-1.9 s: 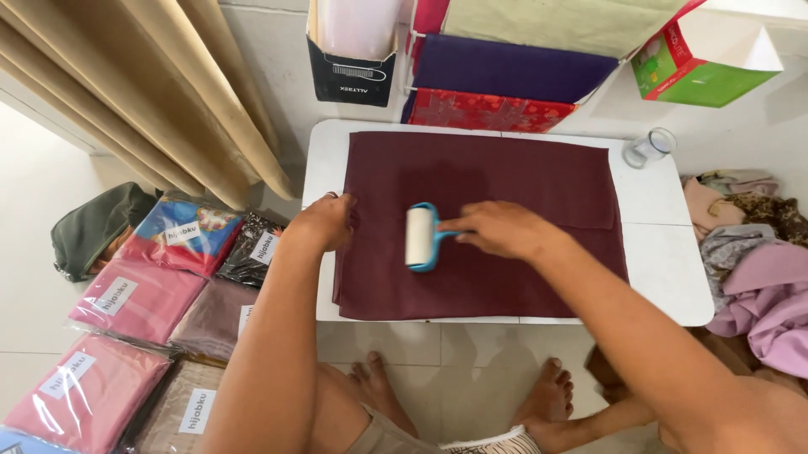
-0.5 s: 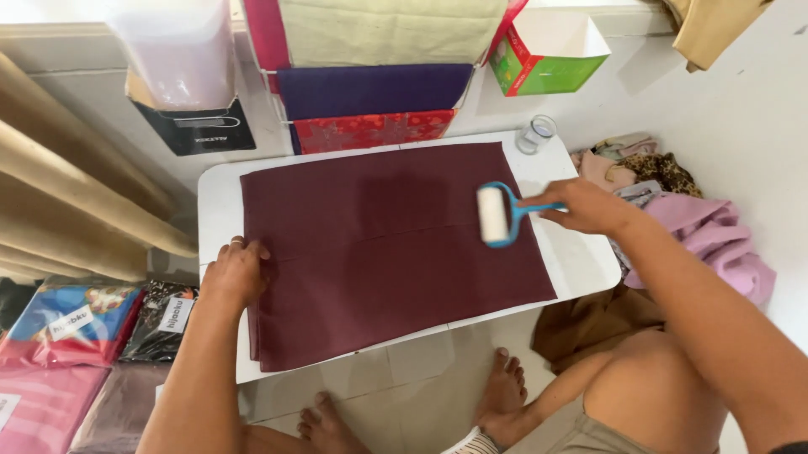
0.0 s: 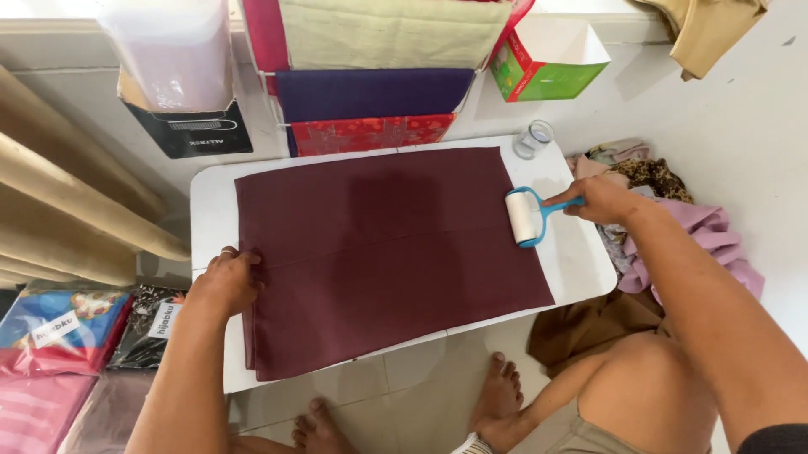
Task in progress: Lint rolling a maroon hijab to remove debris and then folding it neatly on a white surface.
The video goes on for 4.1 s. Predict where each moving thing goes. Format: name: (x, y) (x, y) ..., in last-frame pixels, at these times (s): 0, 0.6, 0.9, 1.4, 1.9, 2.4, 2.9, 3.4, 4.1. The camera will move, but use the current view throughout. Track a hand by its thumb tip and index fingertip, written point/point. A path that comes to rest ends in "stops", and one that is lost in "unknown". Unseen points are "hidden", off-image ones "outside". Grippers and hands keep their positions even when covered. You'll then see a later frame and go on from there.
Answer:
blue lint roller: (528, 216) (376, 210) (260, 235) (416, 206) (517, 197) (367, 192) (257, 199) (300, 185) (505, 167)
left hand: (249, 288)/(255, 262) (227, 270)/(226, 245) (222, 265)/(227, 236) (246, 276)/(254, 250) (250, 271)/(258, 246) (245, 262)/(252, 237) (235, 252)/(237, 235) (257, 263)/(254, 235) (255, 266)/(246, 238)
right hand: (569, 212)/(548, 205) (407, 203)/(389, 201) (296, 226)/(274, 224) (456, 205)/(436, 198) (561, 191)/(533, 187) (402, 184)/(384, 181) (290, 187)/(268, 187) (338, 182)/(321, 176) (542, 160)/(522, 156)

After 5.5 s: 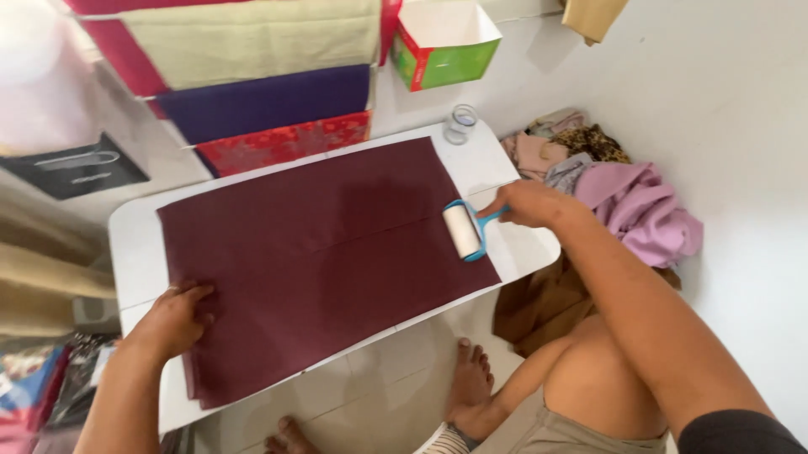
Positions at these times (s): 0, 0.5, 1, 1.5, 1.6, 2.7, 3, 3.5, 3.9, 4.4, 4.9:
blue lint roller: (466, 231) (353, 272) (214, 339) (418, 273) (455, 264) (459, 44) stops
maroon hijab: (326, 262) (326, 262) (326, 262) (326, 262) (326, 262) (326, 262) (326, 262) (345, 260) (348, 278) (340, 254) (331, 231)
left hand: (200, 322)/(208, 289) (193, 309)/(196, 279) (181, 330)/(183, 294) (211, 359)/(200, 306) (210, 359)/(200, 307) (230, 368)/(236, 344) (233, 405)/(232, 352) (231, 406)/(238, 388) (201, 424)/(200, 407) (173, 288)/(175, 277) (175, 223)/(178, 223)
right hand: (508, 223)/(479, 216) (378, 259)/(362, 267) (260, 326)/(236, 327) (459, 270)/(436, 268) (495, 261)/(473, 260) (453, 87)/(467, 17) (475, 302)/(456, 260) (502, 291)/(493, 278) (512, 305)/(505, 299) (481, 205)/(472, 199) (449, 173)/(446, 173)

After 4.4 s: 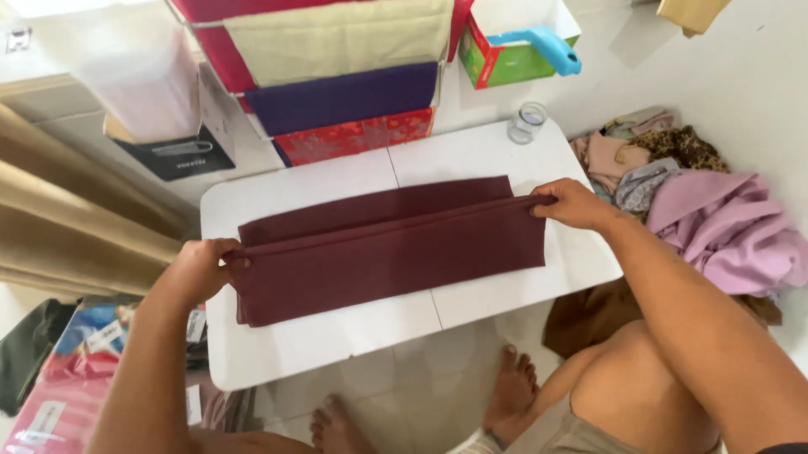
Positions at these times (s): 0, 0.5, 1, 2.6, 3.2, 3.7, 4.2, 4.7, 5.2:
blue lint roller: (539, 44) (539, 44) (539, 44) (408, 143) (416, 203) (418, 208) (457, 195) (489, 190) (504, 220)
maroon hijab: (391, 252) (384, 228) stops
left hand: (242, 270)/(244, 260) (246, 211)/(249, 211) (228, 216)/(222, 210) (576, 342)/(577, 320) (340, 268)/(346, 266) (278, 284)/(288, 256) (271, 284)/(282, 253) (281, 288)/(287, 247) (280, 289)/(285, 246)
right hand: (538, 215)/(529, 208) (507, 180)/(503, 179) (492, 172)/(504, 154) (459, 145)/(441, 125) (450, 190)/(427, 184) (450, 192)/(426, 192) (489, 183)/(467, 181) (523, 178)/(500, 174) (526, 214)/(531, 214)

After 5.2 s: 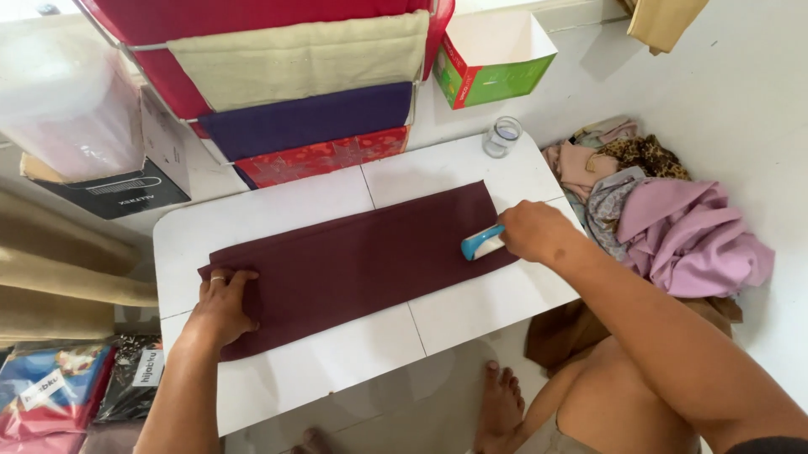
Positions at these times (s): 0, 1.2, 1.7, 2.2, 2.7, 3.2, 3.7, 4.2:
blue lint roller: (482, 242) (368, 264) (489, 235) (412, 266) (480, 253) (448, 258) (256, 312) (233, 319)
left hand: (246, 327)/(250, 278) (258, 340)/(252, 275) (261, 341)/(255, 275) (261, 342)/(256, 275) (258, 342)/(252, 276) (233, 316)/(234, 285) (212, 303)/(210, 275) (200, 298)/(203, 268)
right hand: (505, 237)/(510, 236) (397, 260)/(387, 248) (526, 230)/(504, 222) (450, 264)/(432, 254) (521, 251)/(498, 240) (486, 256)/(465, 246) (287, 302)/(274, 301) (256, 310)/(250, 312)

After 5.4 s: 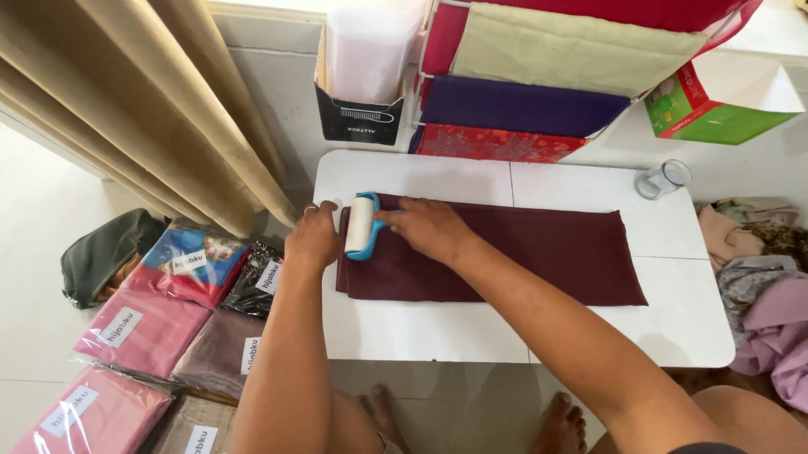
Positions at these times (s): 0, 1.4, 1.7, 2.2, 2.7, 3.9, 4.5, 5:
blue lint roller: (362, 226) (633, 221) (802, 69) (745, 83) (742, 132) stops
maroon hijab: (492, 252) (492, 252) (492, 252) (492, 252) (492, 252) (541, 227) (500, 291) (496, 300)
left hand: (326, 237)/(333, 210) (359, 249)/(356, 227) (366, 239)/(370, 202) (363, 239)/(378, 198) (370, 235)/(374, 208) (355, 217)/(369, 205) (365, 337)/(360, 313) (348, 326)/(374, 275)
right hand: (395, 225)/(377, 217) (688, 238)/(671, 222) outside (779, 106)/(796, 79) (611, 188)/(612, 177) (687, 241)/(684, 224) (616, 345)/(623, 331) (605, 335)/(578, 273)

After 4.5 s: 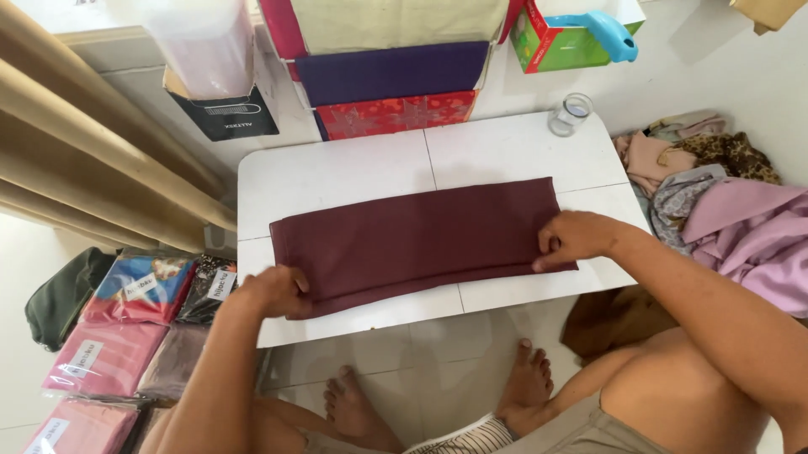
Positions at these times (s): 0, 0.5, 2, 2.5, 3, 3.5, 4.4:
blue lint roller: (598, 30) (598, 30) (435, 218) (487, 211) (550, 190) (515, 207) (497, 230)
left hand: (307, 312)/(303, 293) (292, 307)/(308, 255) (292, 286)/(301, 242) (290, 287)/(303, 243) (291, 284)/(301, 242) (298, 282)/(300, 253) (298, 296)/(306, 253)
right hand: (540, 269)/(549, 256) (530, 263)/(498, 211) (471, 214)/(453, 203) (525, 204)/(504, 197) (589, 193)/(575, 176) (548, 198)/(547, 198) (523, 231)/(519, 221)

